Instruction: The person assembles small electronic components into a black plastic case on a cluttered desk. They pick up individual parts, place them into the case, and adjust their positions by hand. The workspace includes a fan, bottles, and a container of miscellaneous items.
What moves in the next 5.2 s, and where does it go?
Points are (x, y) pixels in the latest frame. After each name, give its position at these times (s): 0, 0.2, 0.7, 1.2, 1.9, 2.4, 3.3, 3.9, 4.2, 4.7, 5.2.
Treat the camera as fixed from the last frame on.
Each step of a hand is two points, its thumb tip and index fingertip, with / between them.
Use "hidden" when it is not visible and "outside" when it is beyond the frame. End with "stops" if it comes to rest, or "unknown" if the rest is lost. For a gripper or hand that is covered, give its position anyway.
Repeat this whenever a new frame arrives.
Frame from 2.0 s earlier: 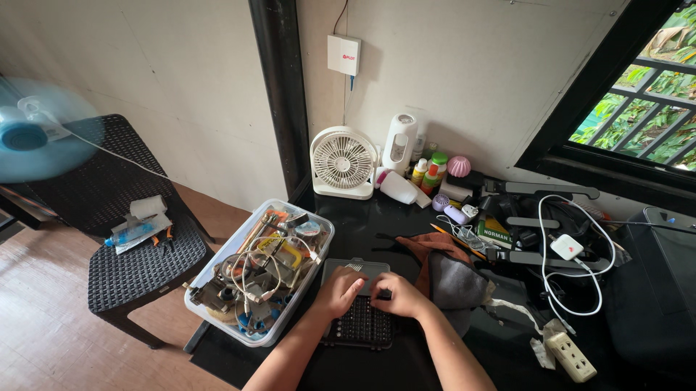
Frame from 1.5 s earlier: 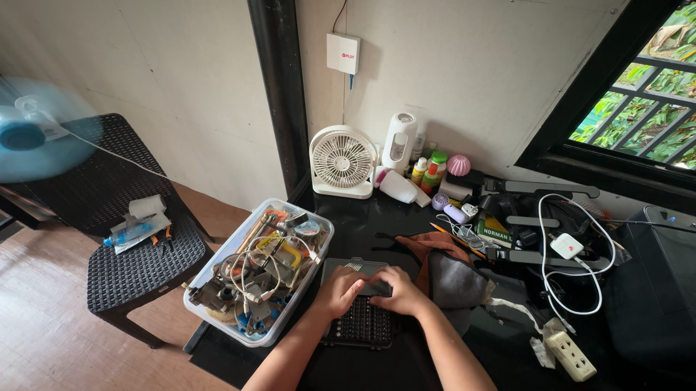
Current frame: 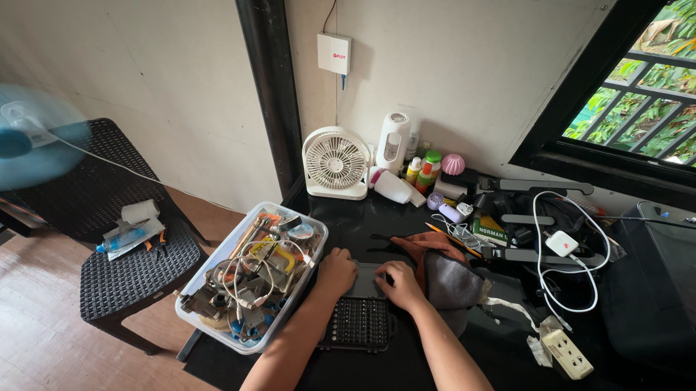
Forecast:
left hand: (355, 272)/(353, 271) (355, 273)/(354, 267) (357, 274)/(355, 270) (359, 273)/(356, 269) (367, 276)/(364, 271) (365, 271)/(364, 262) (361, 269)/(360, 259) (352, 266)/(354, 260) (351, 270)/(349, 266) (354, 273)/(352, 269) (364, 276)/(361, 273)
right hand: (378, 281)/(378, 274) (378, 280)/(378, 274) (379, 280)/(378, 274) (378, 280)/(377, 273) (379, 275)/(381, 272) (373, 304)/(375, 301) (369, 308)/(366, 293) (371, 281)/(373, 277) stops

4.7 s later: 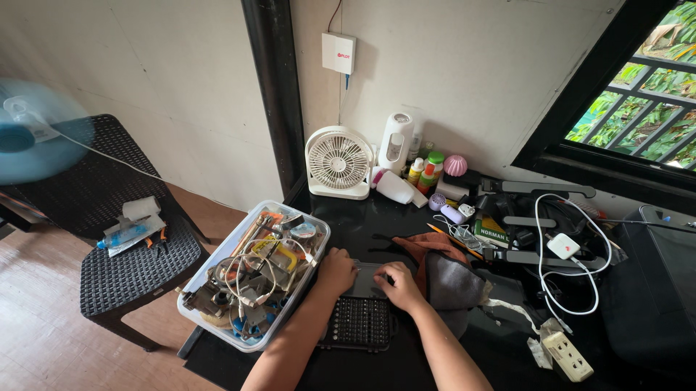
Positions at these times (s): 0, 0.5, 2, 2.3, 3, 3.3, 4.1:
right hand: (374, 278)/(376, 275) (376, 279)/(376, 273) (368, 314)/(376, 303) (375, 278)/(380, 276) stops

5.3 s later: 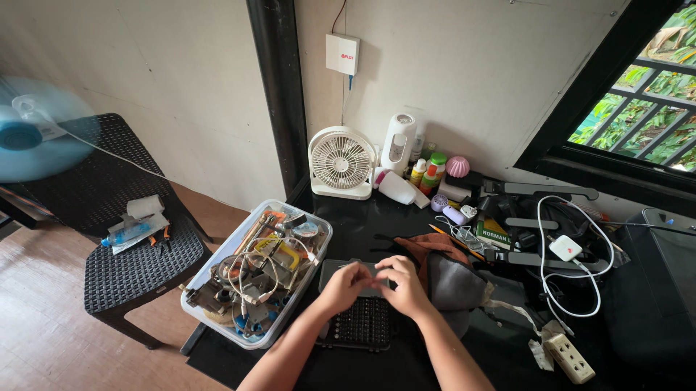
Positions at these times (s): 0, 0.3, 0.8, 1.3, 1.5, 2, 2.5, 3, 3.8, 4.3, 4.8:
small metal screwdriver bit: (373, 280) (373, 307) hidden hidden hidden hidden hidden hidden hidden hidden hidden
left hand: (369, 283)/(368, 280) (365, 314)/(368, 307) (355, 327)/(368, 315) (355, 332)/(369, 309) (365, 345)/(374, 312) (347, 273)/(348, 271) (343, 271)/(345, 269) (349, 275)/(348, 270) (367, 306)/(362, 301) (355, 316)/(363, 308) (352, 317)/(360, 312)
right hand: (375, 286)/(378, 281) (379, 316)/(381, 311) (376, 319)/(379, 316) (381, 309)/(378, 303) (393, 296)/(389, 292) (385, 290)/(384, 287) (381, 291)/(381, 287) (380, 293)/(380, 290) (370, 305)/(376, 298) (374, 322)/(379, 318) (371, 325)/(375, 322)

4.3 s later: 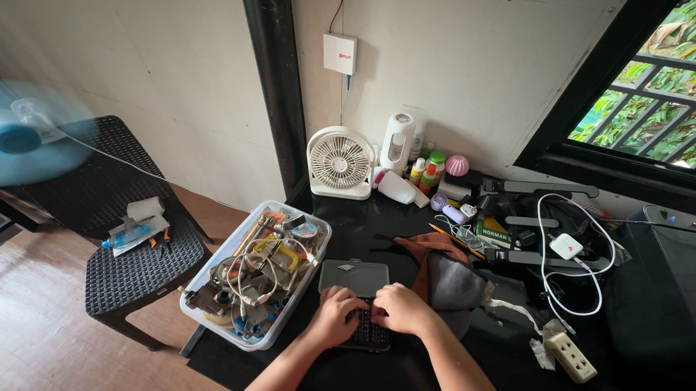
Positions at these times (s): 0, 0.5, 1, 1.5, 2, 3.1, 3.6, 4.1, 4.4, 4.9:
left hand: (356, 316)/(364, 308) (352, 317)/(361, 312) (361, 337)/(372, 319) (368, 350)/(371, 319) (345, 279)/(350, 274) (344, 268)/(346, 267) (347, 275)/(347, 270) (370, 300)/(366, 296) (367, 303)/(364, 300) (351, 316)/(361, 308)
right hand: (374, 322)/(379, 318) (372, 326)/(376, 322) (392, 298)/(386, 294) (386, 299)/(382, 294) (383, 297)/(382, 293) (380, 298)/(380, 294) (381, 298)/(380, 293) (374, 301)/(379, 293) (373, 303)/(374, 299) (376, 323)/(377, 320)

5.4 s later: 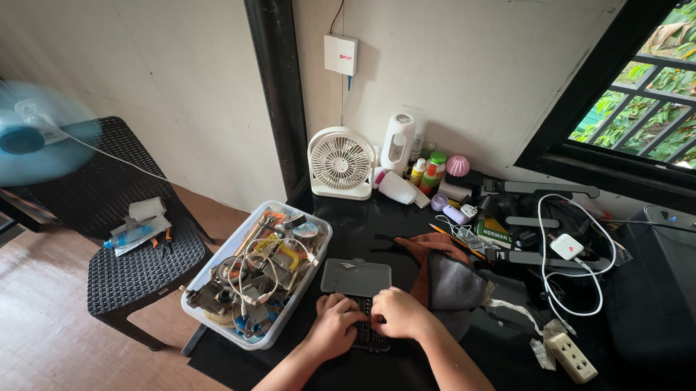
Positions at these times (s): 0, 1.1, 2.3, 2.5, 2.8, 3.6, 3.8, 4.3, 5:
small metal screwdriver bit: (348, 265) (348, 265) hidden hidden hidden (372, 313) (370, 317) (368, 320) hidden
left hand: (351, 329)/(363, 321) (363, 311)/(366, 287) (342, 266)/(345, 266) (343, 267)/(344, 266) (349, 270)/(347, 268) (364, 320)/(367, 311) (363, 324)/(368, 313) (360, 328)/(366, 317) (364, 351)/(365, 306)
right hand: (375, 328)/(377, 326) (383, 302)/(382, 297) (380, 299)/(381, 295) (380, 299)/(381, 296) (380, 299)/(380, 294) (377, 323)/(380, 319) (376, 331)/(380, 327) (374, 331)/(378, 328) (382, 307)/(380, 302)

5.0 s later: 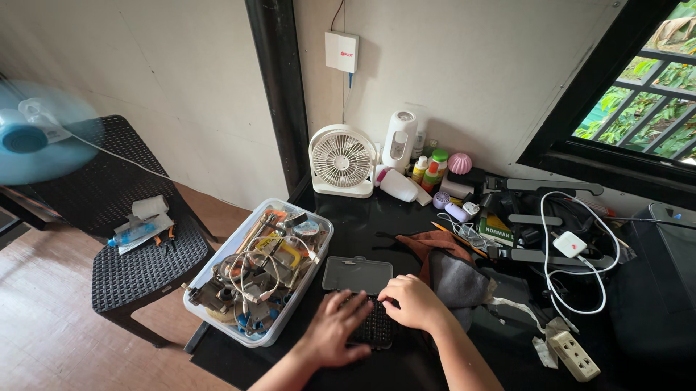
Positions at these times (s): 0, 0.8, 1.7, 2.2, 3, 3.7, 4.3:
small metal screwdriver bit: (348, 262) hidden hidden (373, 288) hidden hidden hidden
left hand: (366, 349)/(367, 304) (344, 266)/(346, 265) (346, 271)/(348, 266) (367, 292)/(364, 289) (354, 319)/(355, 308) (357, 355)/(372, 331) (346, 273)/(350, 264)
right hand: (384, 305)/(382, 300) (381, 302)/(381, 297) (380, 302)/(380, 297) (377, 292)/(380, 287) (376, 335)/(380, 332) (383, 310)/(383, 304) (380, 311)/(382, 304)

